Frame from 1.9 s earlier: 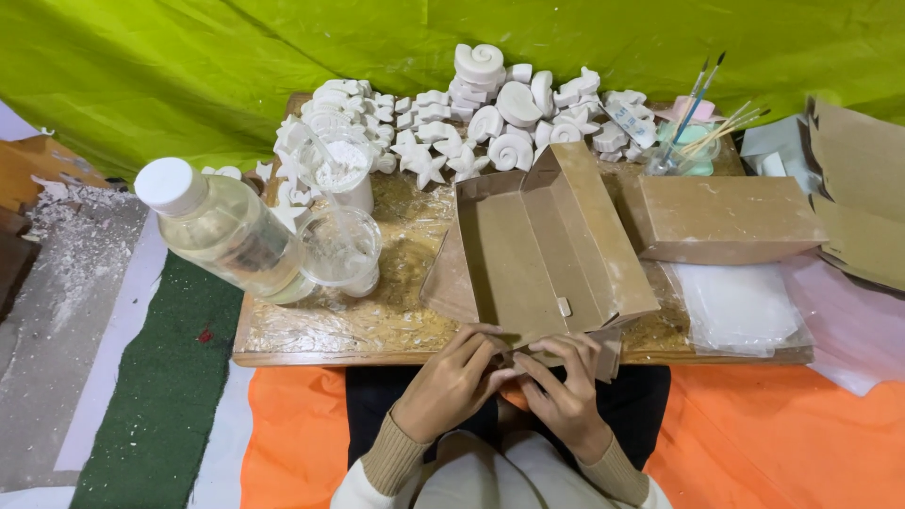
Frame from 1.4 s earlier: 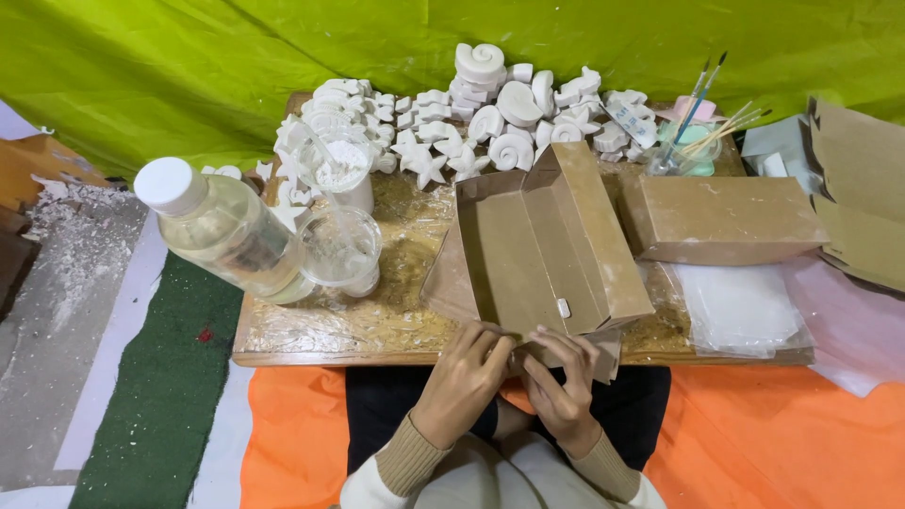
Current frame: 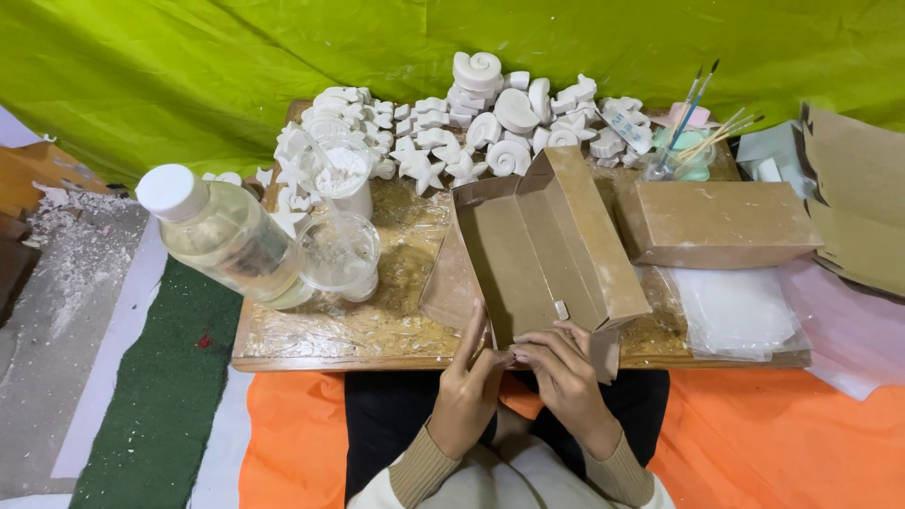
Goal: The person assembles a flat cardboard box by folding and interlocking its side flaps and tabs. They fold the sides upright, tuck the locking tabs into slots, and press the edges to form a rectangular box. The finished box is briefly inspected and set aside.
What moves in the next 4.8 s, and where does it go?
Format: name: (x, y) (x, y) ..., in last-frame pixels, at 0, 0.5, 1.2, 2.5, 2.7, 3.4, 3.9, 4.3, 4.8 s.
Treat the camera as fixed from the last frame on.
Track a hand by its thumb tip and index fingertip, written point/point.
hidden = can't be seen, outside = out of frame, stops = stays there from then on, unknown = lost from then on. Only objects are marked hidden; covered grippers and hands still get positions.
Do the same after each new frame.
brown cardboard clamshell box: (549, 254) (548, 251) (551, 252) (552, 256) (554, 254) (563, 244) (524, 260) (547, 261) (558, 265)
left hand: (506, 361)/(504, 359) (502, 358)/(498, 363) (497, 364)/(480, 323) (509, 363)/(508, 343) (509, 360)/(502, 354) (499, 363)/(514, 347) (526, 356)/(496, 316) (540, 364)/(492, 306) (548, 362)/(523, 307)
right hand: (525, 358)/(515, 351) (527, 343)/(512, 345) (527, 357)/(511, 347) (588, 331)/(619, 291) (584, 322)/(612, 293) (603, 345)/(657, 327) (530, 371)/(574, 349) (544, 370)/(570, 339) (547, 370)/(576, 345)

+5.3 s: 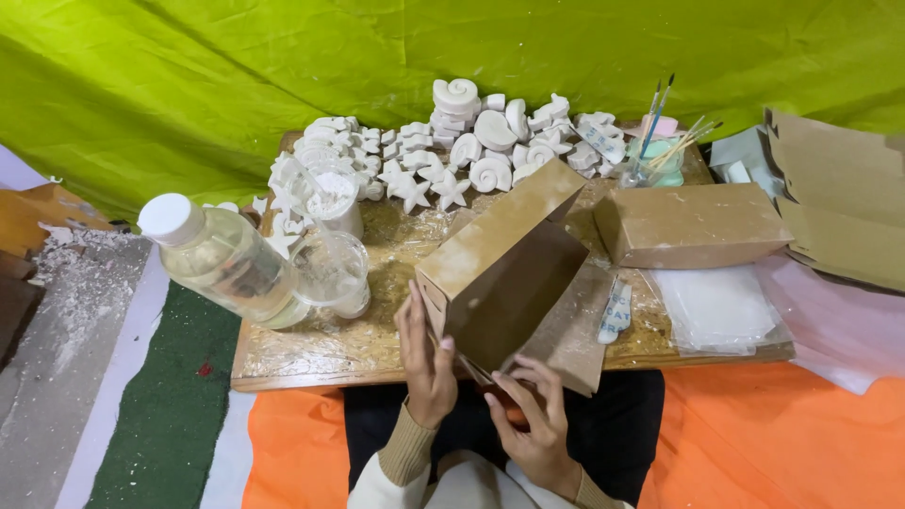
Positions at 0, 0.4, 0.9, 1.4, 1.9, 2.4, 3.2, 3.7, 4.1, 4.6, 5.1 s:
brown cardboard clamshell box: (505, 266) (489, 263) (515, 283) (506, 289) stops
left hand: (447, 335)/(416, 286) (404, 328)/(390, 281) (416, 334)/(419, 284) (428, 348)/(435, 294) (452, 353)/(439, 299) (430, 353)/(424, 305) (445, 353)/(444, 346) (438, 344)/(432, 339) (417, 354)/(430, 329) (403, 342)/(432, 321) (432, 340)/(428, 325)
right hand: (488, 396)/(496, 373) (594, 275)/(622, 229) (615, 270)/(604, 220) (582, 301)/(576, 254) (568, 308)/(577, 260) (566, 310)/(576, 261) (562, 306)/(585, 260) (560, 326)/(583, 272) (563, 327)/(584, 276) (568, 327)/(582, 280) (568, 328)/(579, 283)

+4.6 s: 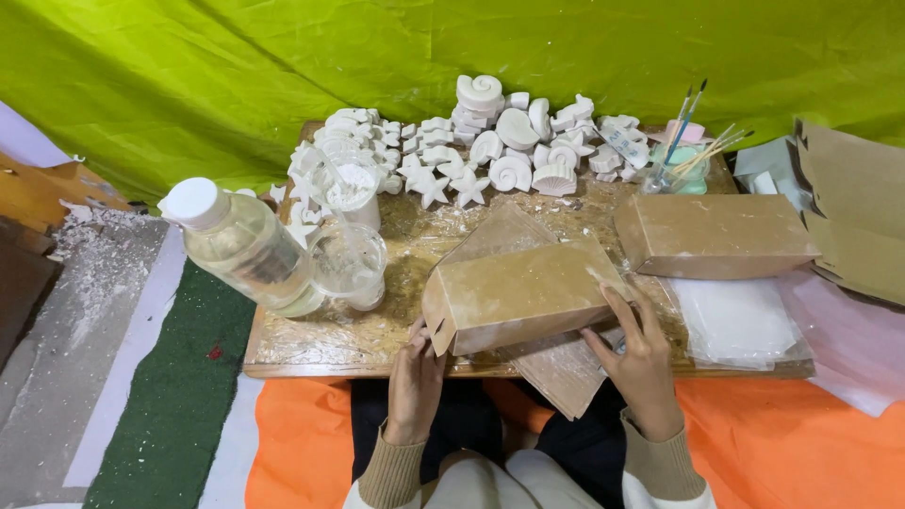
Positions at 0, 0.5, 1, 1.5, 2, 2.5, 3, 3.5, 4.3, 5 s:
brown cardboard clamshell box: (525, 296) (526, 298) (527, 294) (528, 293) (545, 318) (555, 328) (538, 328) (538, 326) (541, 322) (537, 315)
left hand: (418, 340)/(448, 320) (448, 339)/(443, 324) (468, 359)/(461, 304) (476, 355)/(447, 305) (472, 355)/(450, 294) (460, 351)/(451, 297) (433, 348)/(437, 316) (440, 378)/(430, 298) (448, 355)/(434, 301) (446, 358)/(421, 316)
right hand: (587, 334)/(605, 287) (586, 335)/(601, 290) (588, 340)/(598, 296) (586, 342)/(611, 302) (608, 361)/(638, 313) (603, 357)/(651, 299) (667, 360)/(634, 301) (642, 360)/(643, 302) (626, 364)/(657, 316) (628, 366)/(653, 364)

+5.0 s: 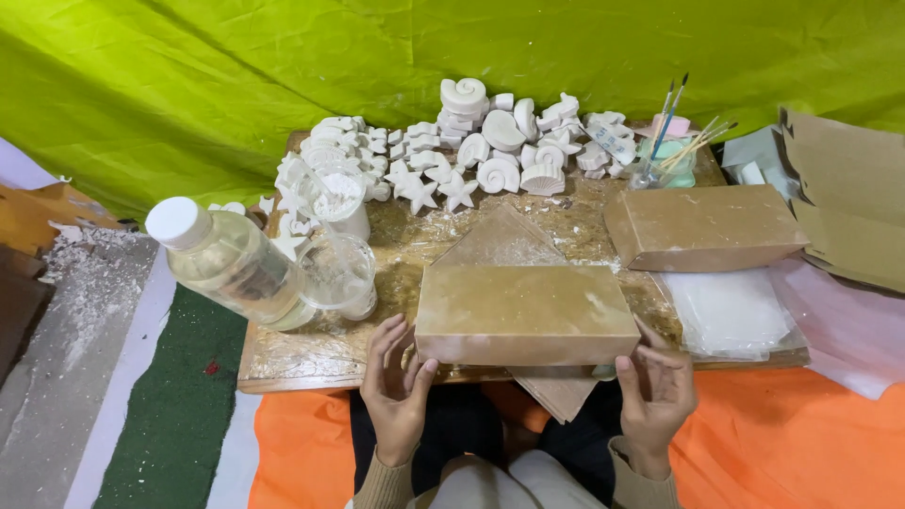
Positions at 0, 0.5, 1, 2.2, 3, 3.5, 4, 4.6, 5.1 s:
brown cardboard clamshell box: (525, 315) (521, 317) (556, 343) (535, 376) (522, 308) (518, 319) (537, 329) (540, 292) (553, 304)
left hand: (436, 363)/(409, 323) (442, 377)/(423, 332) (468, 372)/(436, 319) (473, 334)/(476, 284) (508, 303)/(486, 247) (513, 319)/(480, 257) (533, 360)/(496, 244) (549, 379)/(498, 249) (556, 381)/(511, 256)
right hand: (617, 361)/(642, 356) (604, 365)/(620, 339) (634, 416)/(669, 392) (543, 480)/(551, 490) (542, 415)/(547, 395) (533, 426)/(541, 409) (558, 422)/(586, 370) (550, 387)/(564, 343) (561, 376)/(606, 314)

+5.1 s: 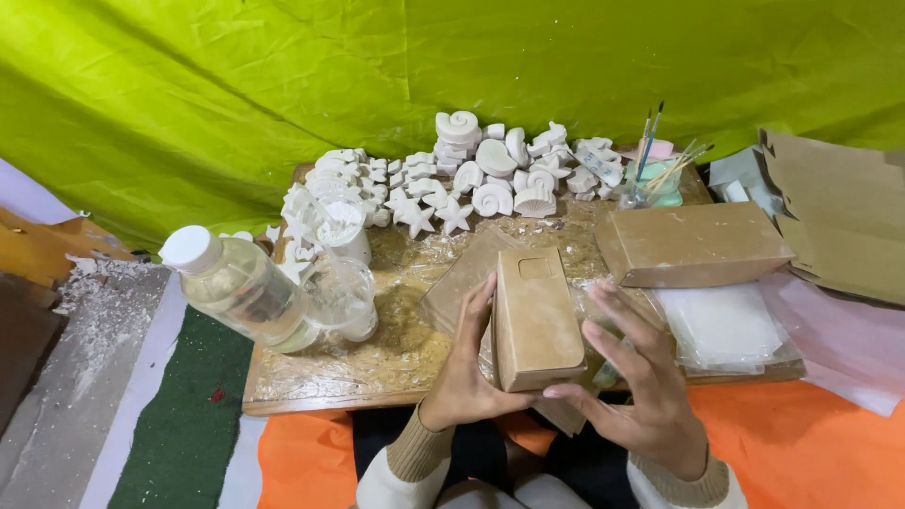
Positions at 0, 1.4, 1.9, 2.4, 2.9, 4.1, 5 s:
brown cardboard clamshell box: (537, 321) (542, 319) (569, 326) (542, 339) (539, 351) (594, 338) (508, 341)
left hand: (542, 395)/(497, 276) (552, 394)/(525, 303) (456, 338)/(452, 304) (451, 359)/(429, 295) (432, 389)/(434, 355) (521, 413)/(499, 325) (437, 358)/(467, 322)
right hand: (545, 390)/(583, 329) (547, 391)/(549, 295) (669, 387)/(680, 281) (627, 355)/(650, 304) (606, 380)/(645, 339) (650, 390)/(646, 359) (565, 411)/(555, 332)

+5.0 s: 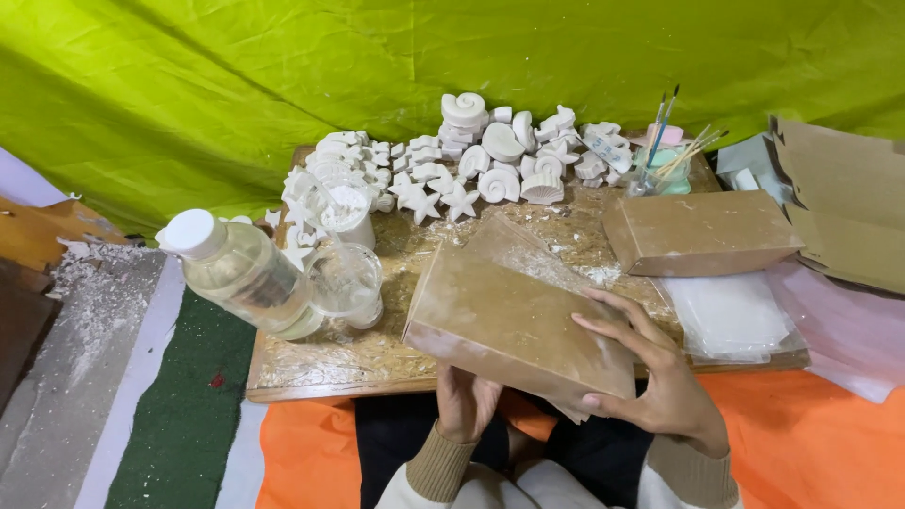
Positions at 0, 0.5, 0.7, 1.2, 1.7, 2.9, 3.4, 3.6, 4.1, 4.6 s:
brown cardboard clamshell box: (519, 331) (516, 335) (518, 334) (534, 322) (540, 307) (549, 278) (699, 254) (744, 253) (766, 260) (777, 262)
left hand: (446, 347)/(476, 311) (444, 404)/(435, 352) (436, 414)/(428, 364) (406, 439)/(400, 387) (386, 457)/(380, 402) (504, 390)/(498, 339) (637, 368)/(625, 306) (643, 359)/(644, 288) (679, 300)/(683, 265) (680, 295)/(658, 258)
right hand: (579, 402)/(570, 322) (587, 397)/(565, 326) (588, 389)/(569, 319) (651, 260)/(603, 255) (656, 191)/(623, 210) (682, 274)/(698, 247) (797, 283)/(838, 231) (842, 275)/(885, 224) (858, 269)/(888, 213) (875, 268)/outside

